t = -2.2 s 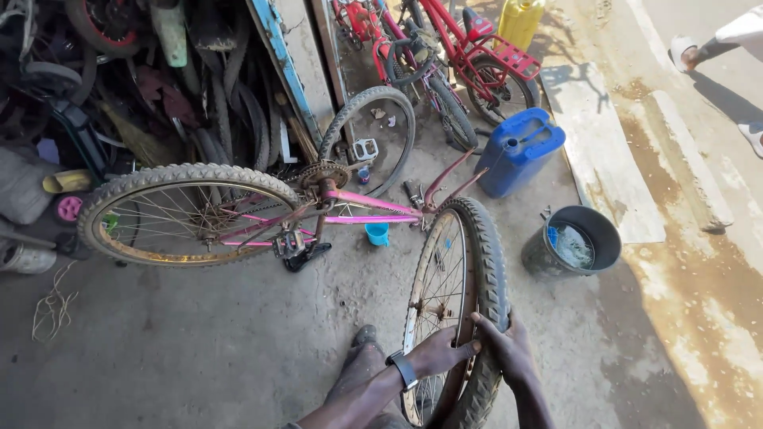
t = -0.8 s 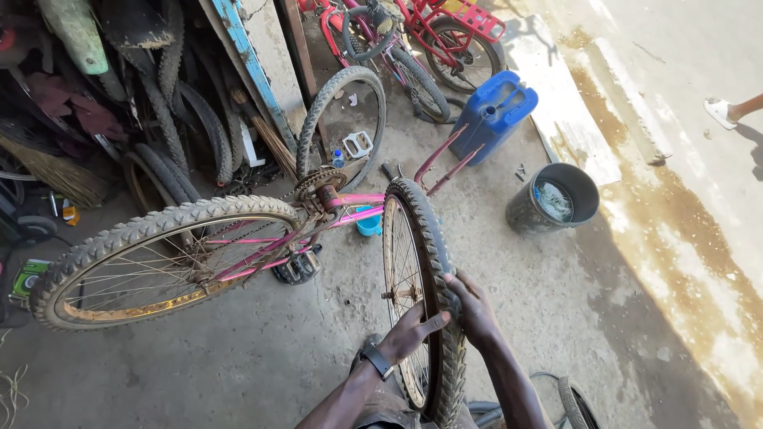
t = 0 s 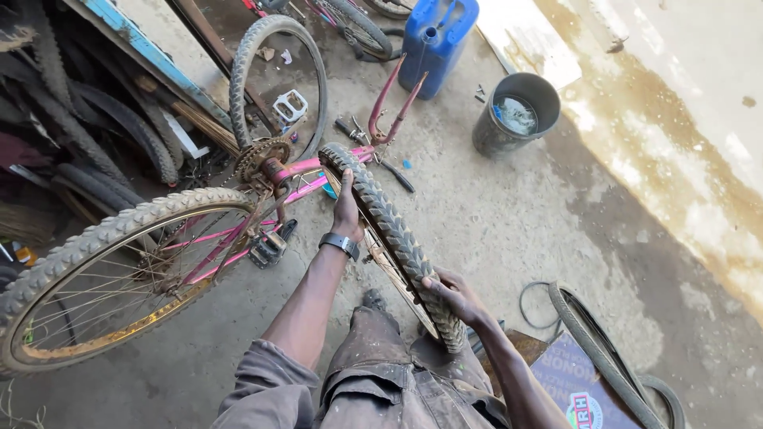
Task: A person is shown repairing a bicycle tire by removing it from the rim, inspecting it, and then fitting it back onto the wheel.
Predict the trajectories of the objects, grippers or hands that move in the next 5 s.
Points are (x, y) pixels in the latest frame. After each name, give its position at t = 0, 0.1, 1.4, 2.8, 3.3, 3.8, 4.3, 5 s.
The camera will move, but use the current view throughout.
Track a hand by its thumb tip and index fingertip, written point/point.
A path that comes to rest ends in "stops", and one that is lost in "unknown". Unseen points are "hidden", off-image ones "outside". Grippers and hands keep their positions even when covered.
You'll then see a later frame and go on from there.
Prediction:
rusty spoked wheel rim: (385, 254) (385, 255) (359, 252) hidden hidden hidden (512, 228) (510, 332)
worn knobby bicycle tire: (396, 244) (397, 246) (371, 238) hidden hidden hidden (527, 229) (514, 343)
grey knobby bicycle tire: (279, 93) (279, 93) (279, 93) (269, 68) (288, 78) outside outside (532, 279)
left hand: (338, 169)/(351, 186) (335, 167)/(350, 186) (379, 229)/(395, 238) (249, 77)/(232, 67) (272, 92)/(265, 81) outside (539, 12)/outside (555, 284)/(553, 280)
right hand: (420, 281)/(411, 272) (423, 280)/(415, 275) (407, 270)/(418, 249) unknown

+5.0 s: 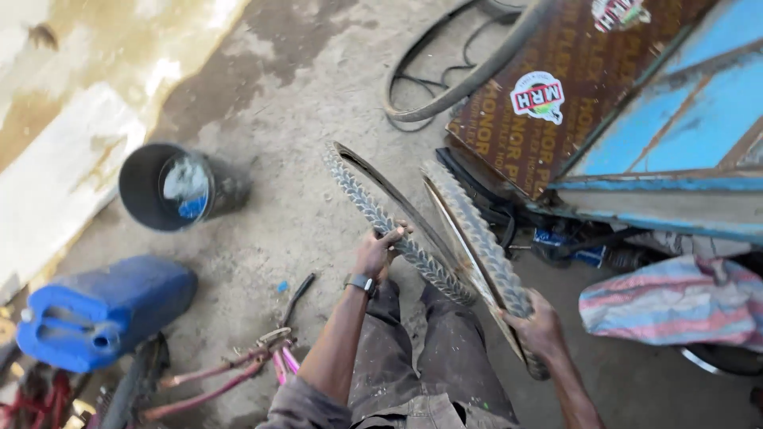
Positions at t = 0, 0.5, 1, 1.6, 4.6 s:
rusty spoked wheel rim: (475, 268) (593, 345) (608, 364) (559, 357) (517, 331)
worn knobby bicycle tire: (488, 262) (615, 350) (625, 366) (574, 354) (511, 332)
grey knobby bicycle tire: (399, 224) (492, 253) (500, 221) (514, 198) (487, 180)
left hand: (406, 229)/(400, 221) (502, 223)/(495, 220) (513, 197)/(505, 200) (543, 168)/(537, 178) (471, 256)/(468, 251)
right hand: (499, 313)/(512, 296) (638, 404)/(643, 404) (636, 416)/(645, 418) (582, 408)/(594, 410) (525, 388)/(526, 360)

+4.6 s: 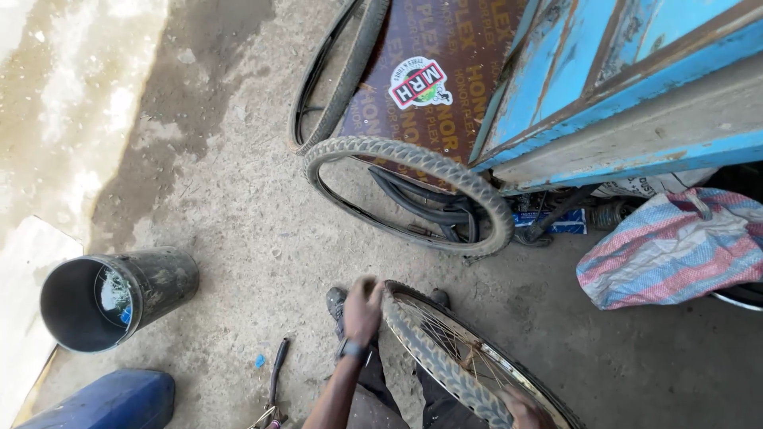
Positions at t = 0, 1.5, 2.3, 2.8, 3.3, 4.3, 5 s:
rusty spoked wheel rim: (472, 354) (279, 300) (250, 289) (289, 303) (171, 261) outside outside
worn knobby bicycle tire: (465, 357) (346, 286) (328, 282) (340, 288) (247, 244) (140, 267) (120, 313)
left hand: (381, 286)/(380, 281) (288, 277)/(307, 284) (222, 282)/(271, 284) (273, 282)/(295, 302) (252, 250)/(269, 260) outside outside
right hand: (494, 427)/(492, 387) (305, 324)/(328, 288) (242, 331)/(266, 303) (287, 313)/(309, 284) (239, 281)/(262, 254) outside outside

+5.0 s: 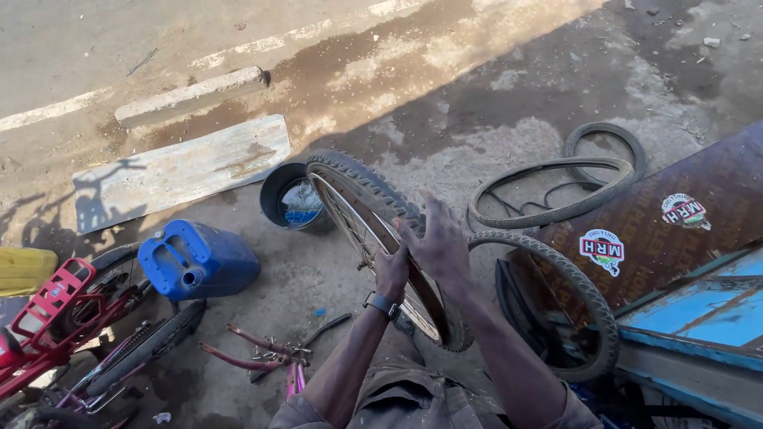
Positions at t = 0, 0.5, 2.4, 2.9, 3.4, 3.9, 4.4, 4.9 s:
rusty spoked wheel rim: (377, 253) (438, 273) hidden (450, 212) (436, 217) (372, 258) (369, 266) (379, 266)
worn knobby bicycle tire: (393, 241) (472, 286) (512, 189) (534, 187) stops
grey knobby bicycle tire: (542, 305) (542, 305) (542, 305) (534, 295) (508, 327) (461, 268) (429, 256) (424, 264)
left hand: (409, 234)/(411, 245) (484, 289)/(475, 302) unknown
right hand: (391, 221)/(420, 194) (500, 224)/(520, 209) (571, 155)/(589, 163) (561, 250)/(575, 243) (511, 301)/(521, 288) (449, 239)/(458, 243) (420, 238)/(434, 233) (415, 246)/(427, 249)

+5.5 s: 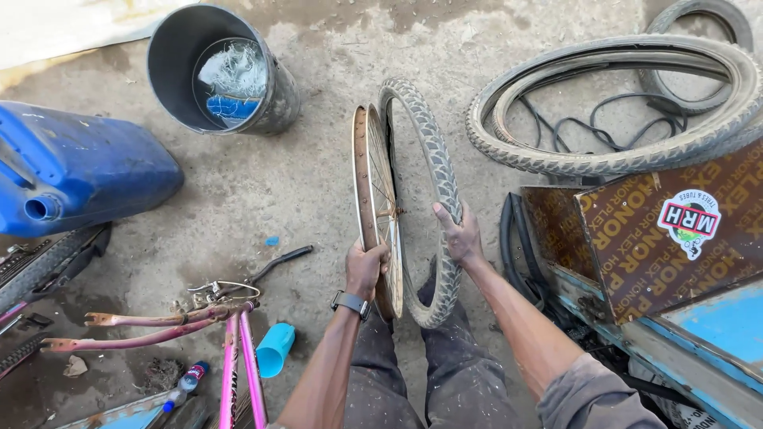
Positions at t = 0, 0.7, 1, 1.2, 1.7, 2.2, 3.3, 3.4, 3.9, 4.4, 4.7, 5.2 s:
rusty spoked wheel rim: (378, 214) (388, 203) (391, 202) (396, 199) (399, 202) (421, 206) (452, 247) (452, 251) (424, 250) (425, 253) (422, 253) (412, 248)
grey knobby bicycle tire: (421, 203) (427, 195) (425, 192) (417, 187) (415, 193) (433, 190) (472, 234) (474, 242) (434, 270) (433, 273) (433, 281) (420, 276)
left hand: (388, 257)/(384, 250) (400, 211)/(371, 209) (399, 212)/(385, 218) (407, 213)/(397, 220) (404, 226)/(407, 229) (475, 237)/(470, 235) (416, 235)/(419, 199) (412, 245)/(416, 207) (410, 231)/(410, 202) (417, 220)/(425, 193) (399, 223)/(409, 201) (441, 227)/(439, 201)
right hand: (432, 202)/(438, 198) (432, 196)/(434, 195) (428, 194)/(430, 196) (406, 195)/(411, 203) (408, 226)/(426, 226) (443, 222)/(469, 219) (495, 275)/(505, 239) (496, 276)/(504, 237) (438, 250)/(446, 208) (440, 238)/(455, 207) (479, 260)/(500, 218) (454, 247)/(472, 225)

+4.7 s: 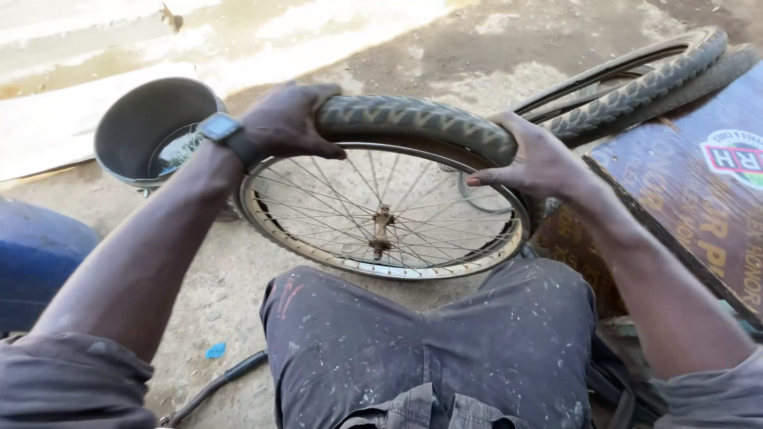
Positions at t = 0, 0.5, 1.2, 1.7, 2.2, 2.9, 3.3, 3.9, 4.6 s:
rusty spoked wheel rim: (384, 212) (370, 216) (365, 220) (365, 210) (349, 204) (331, 204) (321, 199) (341, 216) (336, 222)
grey knobby bicycle tire: (387, 179) (364, 188) (362, 187) (362, 182) (345, 179) (328, 184) (317, 179) (340, 190) (333, 197)
left hand: (336, 158)/(345, 120) (406, 178)/(394, 137) (423, 201)/(419, 157) (418, 173)/(418, 135) (426, 214)/(431, 178) (438, 219)/(424, 188) (436, 192)/(417, 184) (410, 202)/(409, 176) (379, 217)/(377, 185)
right hand: (471, 186)/(483, 128) (429, 190)/(444, 143) (456, 221)/(476, 197) (445, 192)/(470, 173) (441, 233)/(446, 196) (437, 251)/(443, 227) (424, 228)/(438, 205) (428, 253)/(454, 229) (419, 239)/(438, 217)

